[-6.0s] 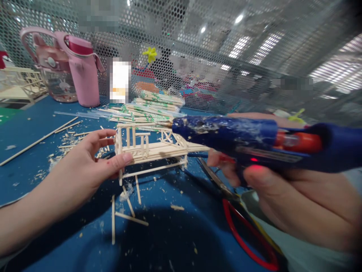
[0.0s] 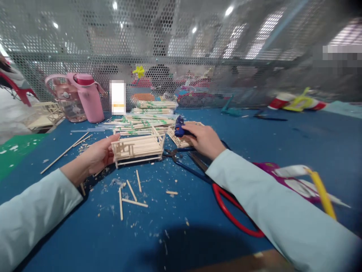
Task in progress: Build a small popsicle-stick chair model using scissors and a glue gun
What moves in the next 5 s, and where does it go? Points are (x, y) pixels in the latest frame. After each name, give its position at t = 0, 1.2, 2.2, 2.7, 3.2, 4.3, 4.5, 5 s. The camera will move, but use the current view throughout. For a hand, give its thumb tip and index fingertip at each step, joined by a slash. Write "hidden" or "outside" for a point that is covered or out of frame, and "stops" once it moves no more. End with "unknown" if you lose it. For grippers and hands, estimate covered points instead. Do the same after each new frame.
red and yellow scissors: (223, 193) (223, 193) (218, 189) (215, 186) (212, 184) (211, 182) (268, 226) (268, 226)
right hand: (185, 135)/(179, 129) (153, 155)/(154, 147) (184, 142)/(180, 135) (213, 180)/(208, 173) (207, 177)/(205, 171) (200, 164)/(196, 161) (171, 156)/(169, 156) (153, 149)/(148, 144)

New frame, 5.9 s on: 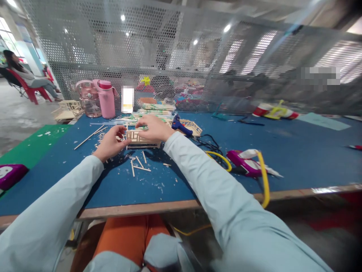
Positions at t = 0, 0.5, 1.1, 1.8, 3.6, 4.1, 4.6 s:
wooden stick chair model: (137, 138) (141, 140) (144, 138) (146, 137) (138, 118) (139, 124) (139, 123)
blue glue gun: (180, 125) (180, 125) (180, 125) (179, 126) (204, 154) (184, 150) (180, 150)
short wooden stick: (137, 129) (134, 131) (143, 109) hidden hidden hidden hidden
left hand: (131, 140)/(126, 131) (131, 137)/(130, 135) (131, 139)/(130, 131) (133, 144)/(128, 140) (136, 148)/(114, 129) (137, 151)/(120, 131) (139, 150)/(120, 132)
right hand: (141, 132)/(136, 129) (137, 133)/(135, 135) (150, 118)/(142, 113) (181, 133)/(181, 127) (193, 162)/(185, 147) (180, 157)/(172, 150) (177, 156)/(170, 149)

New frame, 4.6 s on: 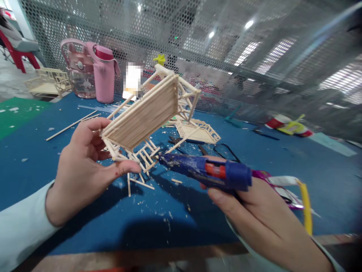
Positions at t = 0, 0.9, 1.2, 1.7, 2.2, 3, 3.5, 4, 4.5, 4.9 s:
wooden stick chair model: (148, 117) (142, 118) (135, 124) (143, 126) (153, 126) (155, 128) (151, 131) (151, 133) (152, 134) (156, 135)
blue glue gun: (209, 172) (245, 173) (255, 145) (243, 142) (243, 169) (247, 176) (295, 145) (201, 119) (200, 119) (202, 129)
left hand: (143, 164)/(114, 127) (138, 155)/(111, 125) (115, 121)/(113, 126) (115, 123)/(127, 130) (118, 126)/(131, 138) (119, 128)/(127, 137) (115, 127)/(127, 137) unknown
right hand: (205, 183)/(191, 166) (227, 189)/(209, 169) (254, 155)/(222, 153) (232, 160)/(210, 161) (210, 180)/(189, 154) (210, 188)/(200, 158) (243, 156)/(249, 131) (198, 127)/(197, 119) (192, 137)/(183, 126) (183, 155)/(187, 156)

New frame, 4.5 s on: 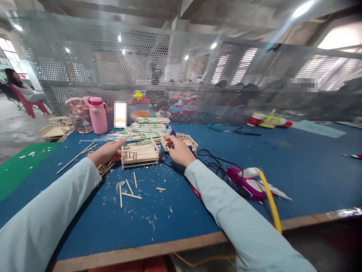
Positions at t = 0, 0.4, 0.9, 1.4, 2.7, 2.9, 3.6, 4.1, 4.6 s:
blue glue gun: (172, 136) (174, 143) stops
left hand: (128, 140)/(125, 147) (122, 156)/(117, 154) (125, 163)/(121, 163) (124, 161)/(122, 162) (119, 159)/(118, 157) (116, 158)/(117, 151) (123, 159)/(123, 149) (109, 153)/(109, 140) (90, 142)/(88, 147)
right hand: (173, 150)/(165, 142) (170, 167)/(173, 167) (146, 158)/(140, 151) (143, 157)/(137, 151) (150, 154)/(149, 154) (147, 154)/(145, 156) (135, 156)/(134, 158) (152, 149)/(150, 151) (163, 159)/(167, 160)

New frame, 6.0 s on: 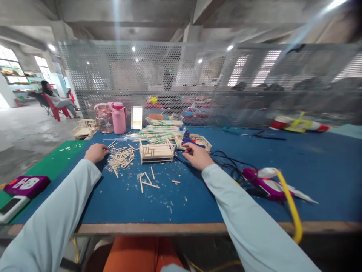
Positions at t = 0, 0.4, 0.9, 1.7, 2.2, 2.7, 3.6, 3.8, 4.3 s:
short wooden stick: hidden hidden hidden (153, 164) (156, 167) (156, 170) (157, 164) (159, 160) (165, 154)
left hand: (109, 151)/(108, 151) (117, 154)/(116, 156) (113, 155)/(114, 156) (154, 168)/(152, 170) (140, 153)/(140, 150) (136, 149)/(136, 145) (133, 153)/(138, 146) (136, 153)/(139, 145) (143, 157)/(142, 145)
right hand: (183, 153)/(181, 147) (181, 155)/(178, 151) (182, 156)/(180, 154) (153, 169)/(150, 165) (160, 169)/(161, 174) (160, 171)/(157, 172) (161, 165)/(159, 168) (162, 161)/(157, 158) (163, 156)/(161, 157)

